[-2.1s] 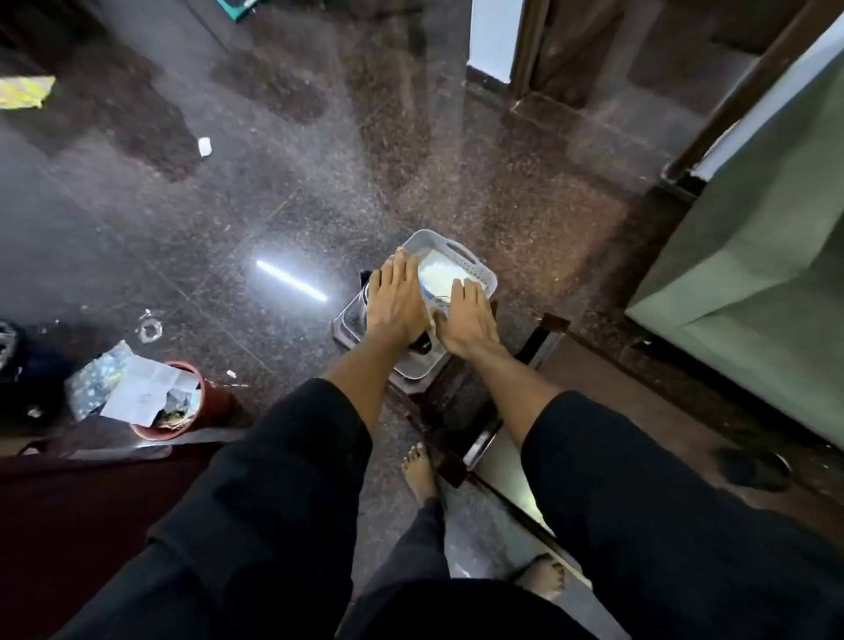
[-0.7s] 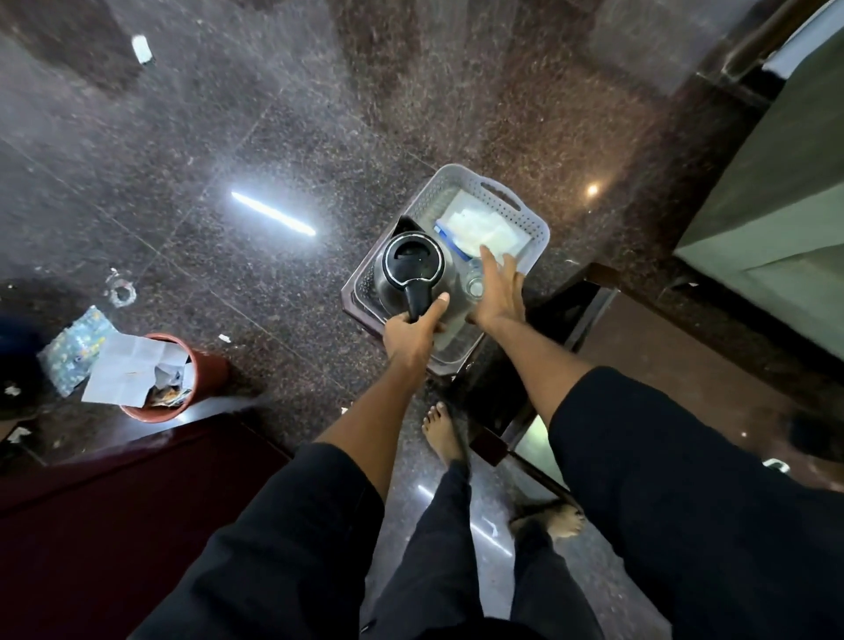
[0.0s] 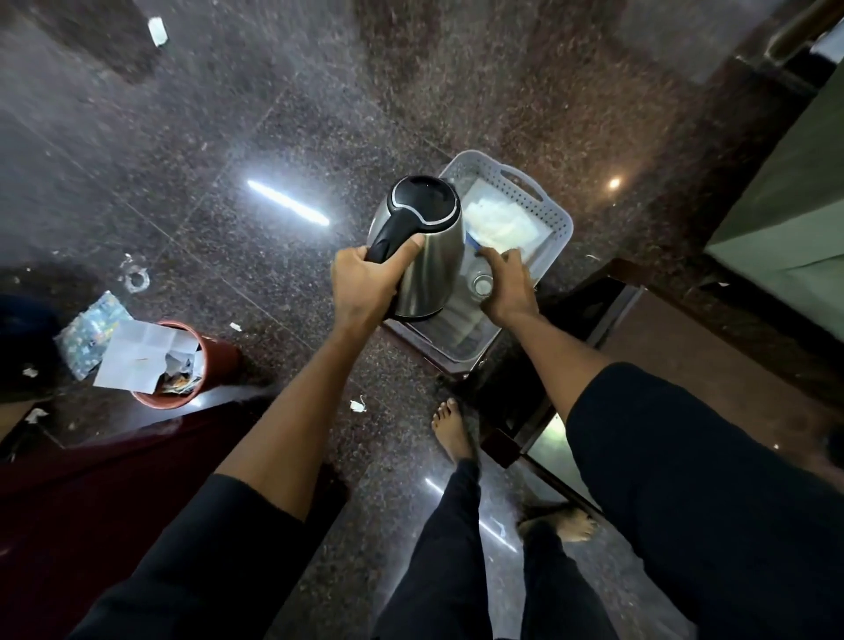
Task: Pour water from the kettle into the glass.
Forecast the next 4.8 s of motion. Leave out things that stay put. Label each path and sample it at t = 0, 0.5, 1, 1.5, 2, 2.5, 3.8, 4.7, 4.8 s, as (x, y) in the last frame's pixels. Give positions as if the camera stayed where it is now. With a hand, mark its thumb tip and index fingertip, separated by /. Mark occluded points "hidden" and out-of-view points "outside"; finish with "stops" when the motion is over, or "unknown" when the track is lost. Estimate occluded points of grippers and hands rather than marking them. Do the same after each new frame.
steel electric kettle: (417, 248) (374, 275) (373, 322) (377, 331) stops
clear drinking glass: (480, 281) (443, 280) stops
left hand: (420, 238)/(387, 284) (381, 270)/(317, 302) (387, 310)/(315, 327) (400, 310)/(343, 331) (410, 296)/(355, 315) (413, 293)/(359, 310) (418, 296)/(361, 305) stops
right hand: (486, 304)/(480, 254) (449, 305)/(439, 255) (446, 325)/(465, 268) (462, 329)/(476, 274) (460, 325)/(477, 276) (457, 318)/(478, 274) (446, 320)/(462, 272) stops

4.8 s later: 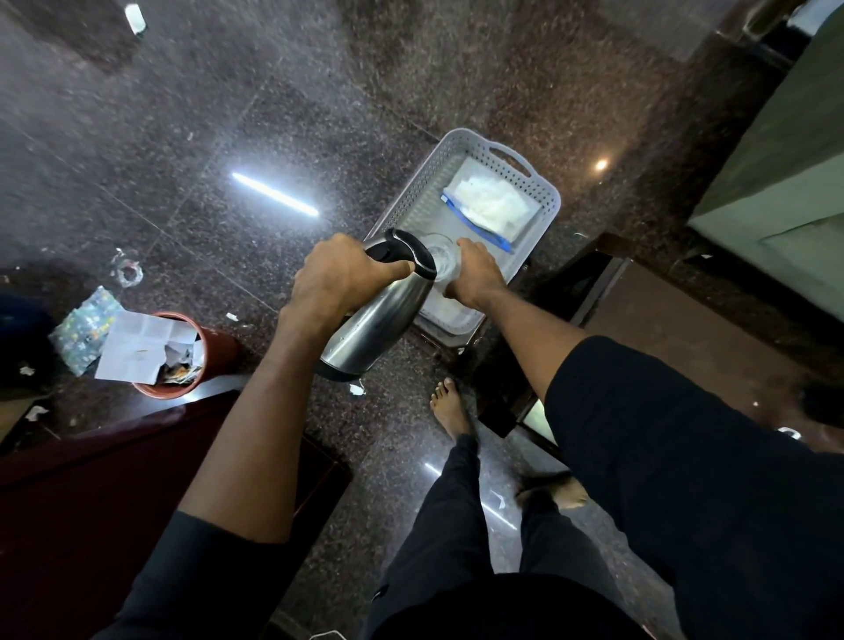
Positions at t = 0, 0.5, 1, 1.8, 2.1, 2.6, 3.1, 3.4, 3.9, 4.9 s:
steel electric kettle: (377, 303) (379, 303) (379, 300) (376, 303) (376, 305) (386, 303) (387, 298) (378, 297) (379, 275) (423, 237)
clear drinking glass: (442, 259) (443, 258) (444, 257) (442, 256) (438, 255) (444, 252) (444, 251) (435, 250) (438, 253) (484, 257)
left hand: (418, 267)/(362, 280) (420, 264)/(366, 275) (421, 260)/(367, 271) (405, 265)/(355, 287) (396, 276)/(342, 297) (422, 254)/(368, 273) (427, 252)/(371, 265) (390, 287)/(346, 297) (372, 280)/(332, 292) (426, 270)/(415, 282)
right hand: (443, 295)/(458, 251) (445, 293)/(461, 249) (448, 286)/(465, 248) (443, 284)/(459, 245) (443, 287)/(452, 244) (444, 285)/(453, 250) (438, 291)/(447, 241) (428, 288)/(442, 236) (431, 285)/(448, 245) (468, 283)/(501, 243)

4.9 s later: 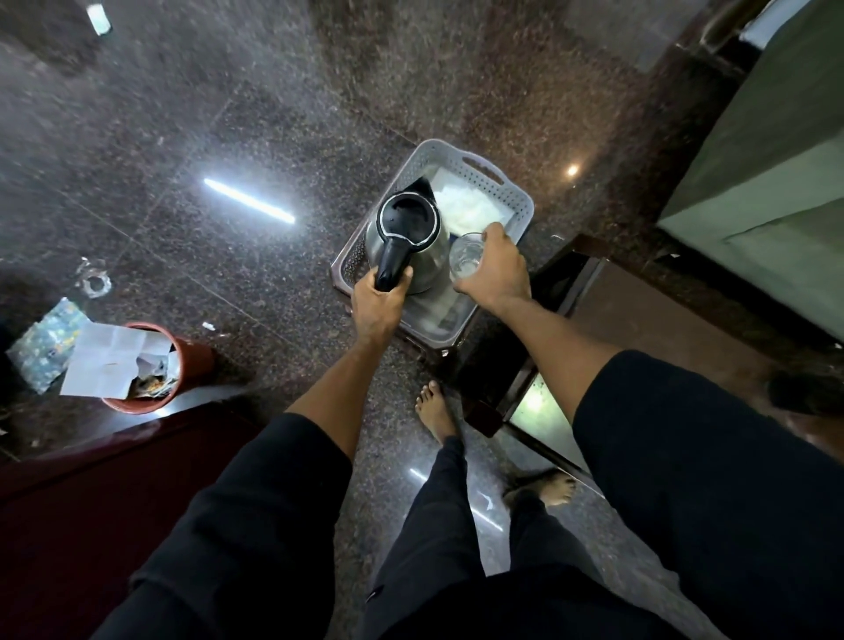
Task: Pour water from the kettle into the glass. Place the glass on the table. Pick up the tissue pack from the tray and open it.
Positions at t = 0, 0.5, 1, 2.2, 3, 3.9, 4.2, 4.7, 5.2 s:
steel electric kettle: (406, 240) (410, 240) (389, 239) stops
clear drinking glass: (468, 257) (469, 260) (522, 267) (790, 374) (762, 371) stops
left hand: (412, 272)/(401, 284) (405, 286)/(391, 293) (528, 308)/(490, 240) (773, 394)/(802, 356) (748, 384)/(777, 347) (737, 391)/(748, 384) (677, 354)/(678, 349) (493, 226)/(494, 218) (468, 218)/(462, 207)
right hand: (453, 284)/(484, 244) (453, 290)/(481, 244) (512, 285)/(536, 254) (778, 391)/(824, 367) (749, 393)/(791, 355) (753, 402)/(762, 391) (695, 362)/(691, 353) (519, 244)/(514, 249) (481, 268)/(482, 251)

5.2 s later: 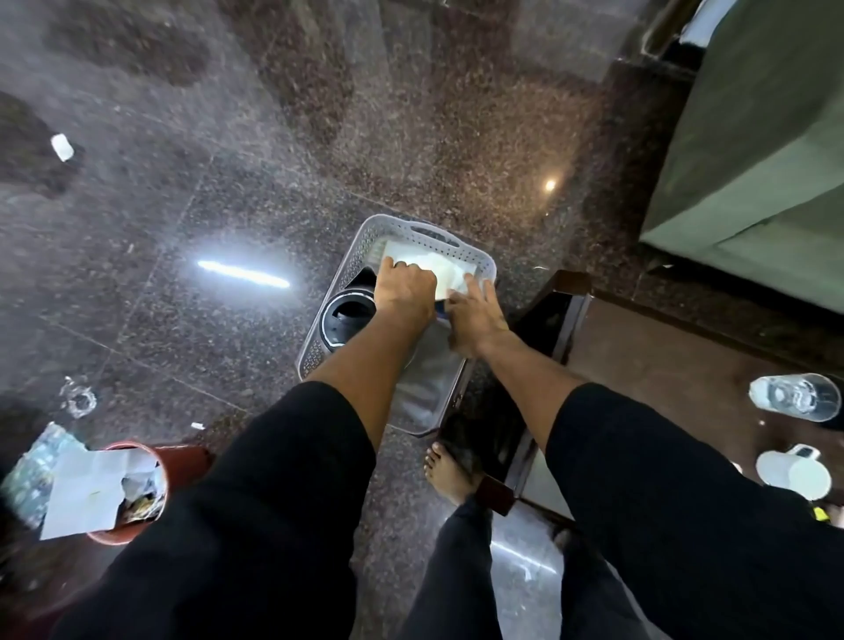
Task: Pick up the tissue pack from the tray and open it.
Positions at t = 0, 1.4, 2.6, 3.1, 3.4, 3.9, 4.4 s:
clear tissue pouch with blue zip: (439, 274) (720, 319) outside outside outside outside outside
left hand: (425, 294)/(417, 281) (716, 292)/(670, 278) outside outside outside outside outside
right hand: (451, 341)/(451, 320) (813, 326)/(809, 330) outside outside outside outside outside

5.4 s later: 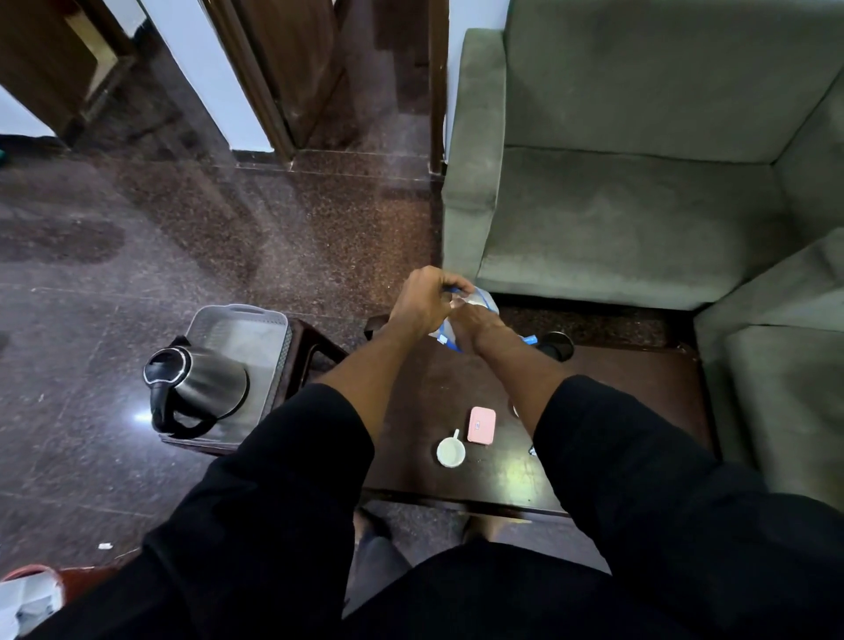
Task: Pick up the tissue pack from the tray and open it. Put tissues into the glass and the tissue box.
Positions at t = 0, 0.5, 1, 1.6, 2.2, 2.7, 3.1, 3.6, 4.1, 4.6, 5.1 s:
clear tissue pouch with blue zip: (468, 314) (468, 329) (493, 346) (475, 346) (468, 359) (482, 345) (513, 333) (530, 291) (538, 294) (542, 310) (548, 310)
bunch of white tissues: hidden hidden (497, 325) (486, 326) (479, 340) (499, 314) (524, 313) (577, 332) (562, 347) (544, 356) (553, 345)
left hand: (449, 302)/(467, 296) (452, 315)/(474, 303) (497, 323)/(497, 310) (469, 318)/(476, 317) (451, 348)/(476, 335) (474, 341)/(480, 323) (508, 314)/(527, 307) (529, 284)/(535, 277) (520, 294)/(529, 280) (526, 307)/(532, 298) (528, 308)/(536, 294)
right hand: (446, 313)/(446, 308) (480, 335)/(470, 327) (519, 336)/(505, 322) (493, 343)/(494, 324) (492, 358)/(486, 341) (518, 333)/(517, 330) (545, 324)/(536, 318) (629, 330)/(613, 318) (580, 350)/(577, 343) (562, 357)/(558, 349) (572, 328)/(563, 337)

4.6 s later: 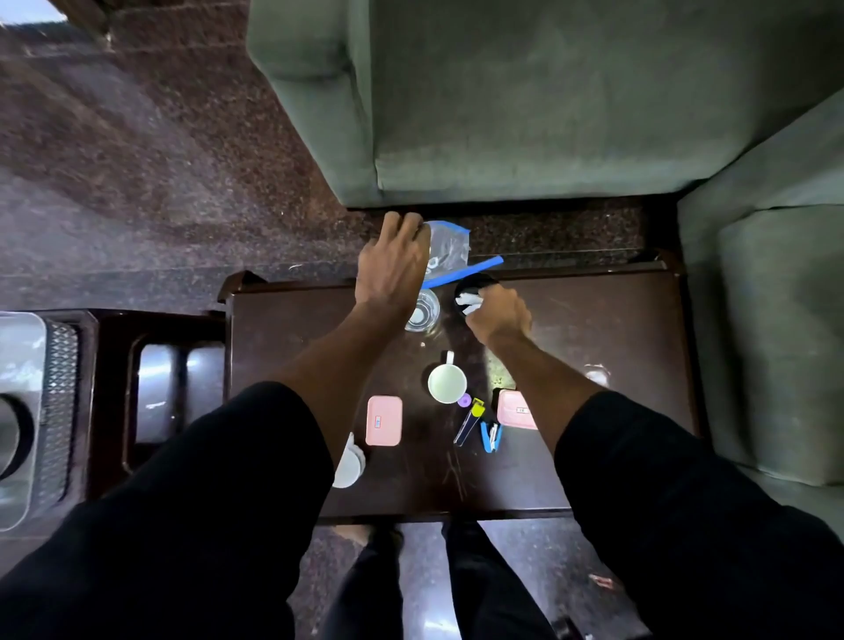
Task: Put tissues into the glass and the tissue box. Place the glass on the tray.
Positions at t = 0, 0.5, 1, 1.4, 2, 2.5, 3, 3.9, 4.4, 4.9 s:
clear tissue pouch with blue zip: (435, 253) (433, 261) (280, 323) (290, 328) (314, 341) (322, 339) stops
white mug: (447, 383) (447, 383) (447, 383) (447, 383) (447, 383) (447, 383) (447, 383) (434, 389) (390, 411) (315, 406)
white mug: (347, 466) (347, 466) (347, 466) (347, 466) (347, 466) (347, 466) (347, 466) (347, 466) (345, 466) (326, 455)
left hand: (404, 256)/(414, 236) (393, 268)/(408, 237) (295, 333)/(291, 319) (266, 351)/(267, 352) (309, 380)/(297, 332) (307, 375)/(265, 320) (339, 383)/(345, 366) (363, 397)/(375, 380) (338, 439)/(335, 425) (286, 443)/(295, 441)
right hand: (481, 317)/(479, 302) (483, 283)/(471, 297) (314, 309)/(305, 312) (321, 327)/(312, 330) (338, 336)/(325, 299) (334, 373)/(334, 308) (357, 378)/(359, 363) (429, 420)/(423, 384) (385, 441)/(372, 408) (328, 427)/(299, 411)

